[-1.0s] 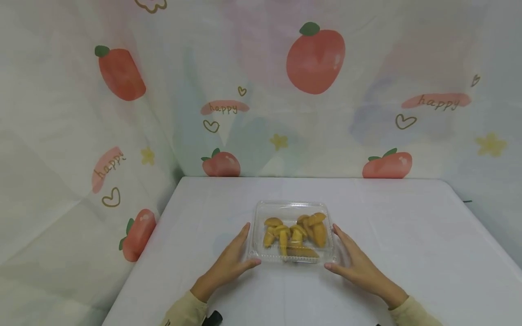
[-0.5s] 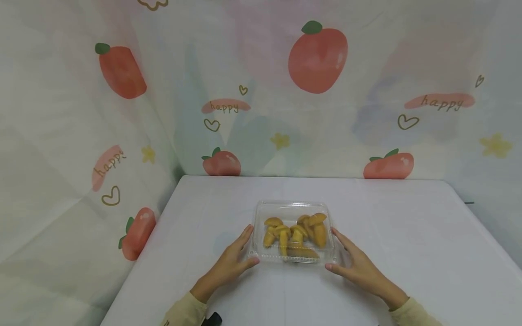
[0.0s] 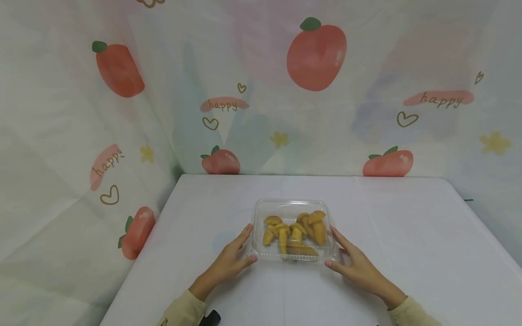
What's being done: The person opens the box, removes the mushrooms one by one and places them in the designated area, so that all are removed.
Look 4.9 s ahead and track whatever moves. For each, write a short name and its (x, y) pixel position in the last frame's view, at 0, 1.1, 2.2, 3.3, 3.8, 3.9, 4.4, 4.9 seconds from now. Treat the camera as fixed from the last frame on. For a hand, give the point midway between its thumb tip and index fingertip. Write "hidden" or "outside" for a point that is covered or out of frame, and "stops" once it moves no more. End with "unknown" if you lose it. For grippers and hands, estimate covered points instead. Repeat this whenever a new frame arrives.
left hand: (265, 240) (264, 239) (266, 240) (265, 238) (265, 236) (264, 234) (264, 230) (262, 222)
right hand: (335, 242) (336, 241) (339, 238) (339, 239) (341, 238) (341, 237) (343, 231) (343, 223)

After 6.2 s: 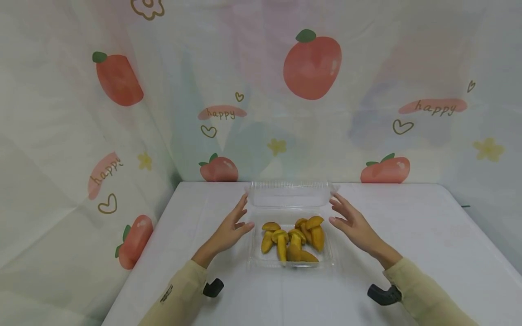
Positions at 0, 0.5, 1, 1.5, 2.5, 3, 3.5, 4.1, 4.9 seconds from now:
left hand: (261, 207) (262, 204) (264, 200) (265, 206) (263, 212) (264, 212) (264, 211) (264, 213) (262, 227)
right hand: (338, 204) (337, 204) (336, 200) (333, 206) (330, 212) (330, 212) (331, 211) (332, 211) (335, 213)

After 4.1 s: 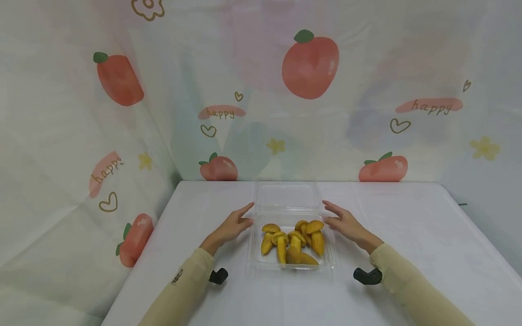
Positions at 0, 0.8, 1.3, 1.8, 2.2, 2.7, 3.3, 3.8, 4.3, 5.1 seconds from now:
yellow mushroom: (316, 236) (316, 236) (316, 236) (316, 236) (316, 236) (316, 236) (316, 237) (316, 238) (317, 234) (331, 216)
left hand: (263, 211) (261, 225) (265, 236) stops
right hand: (331, 209) (334, 211) (334, 217) (331, 221) (328, 226) (326, 223) (323, 223) (322, 228) (324, 224) (341, 207)

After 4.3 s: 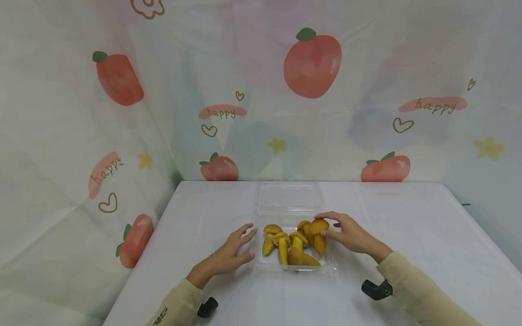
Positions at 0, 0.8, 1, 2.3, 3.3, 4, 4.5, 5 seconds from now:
yellow mushroom: (319, 235) (334, 217) (338, 216) (343, 231) stops
right hand: (326, 225) (343, 208) (347, 205) (349, 218) (349, 220) (351, 217) (356, 210) (348, 208)

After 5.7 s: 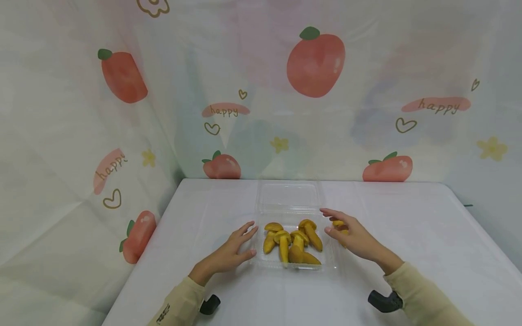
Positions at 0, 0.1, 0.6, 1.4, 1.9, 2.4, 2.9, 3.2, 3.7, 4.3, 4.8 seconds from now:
yellow mushroom: (303, 256) (303, 256) (303, 256) (303, 256) (303, 256) (300, 256) (300, 255) (301, 253) (307, 246) (312, 238) (321, 232)
right hand: (330, 219) (327, 222) (317, 236) (310, 251) (307, 252) (305, 251) (304, 253) (305, 251) (310, 239) (318, 228) (328, 221)

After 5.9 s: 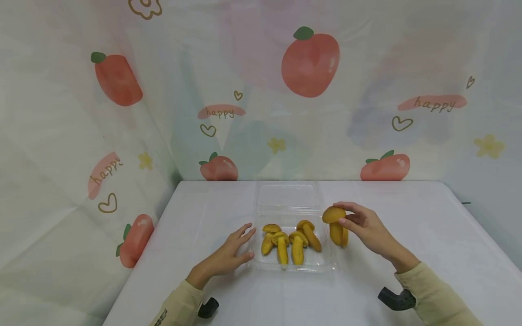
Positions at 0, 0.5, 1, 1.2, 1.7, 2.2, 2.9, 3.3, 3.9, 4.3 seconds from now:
yellow mushroom: (335, 225) (343, 222) (351, 219) (355, 220) (363, 223) (363, 230) stops
right hand: (344, 213) (353, 210) (361, 208) (364, 208) (371, 211) (372, 217) (369, 218) (370, 218) (379, 209) (369, 203)

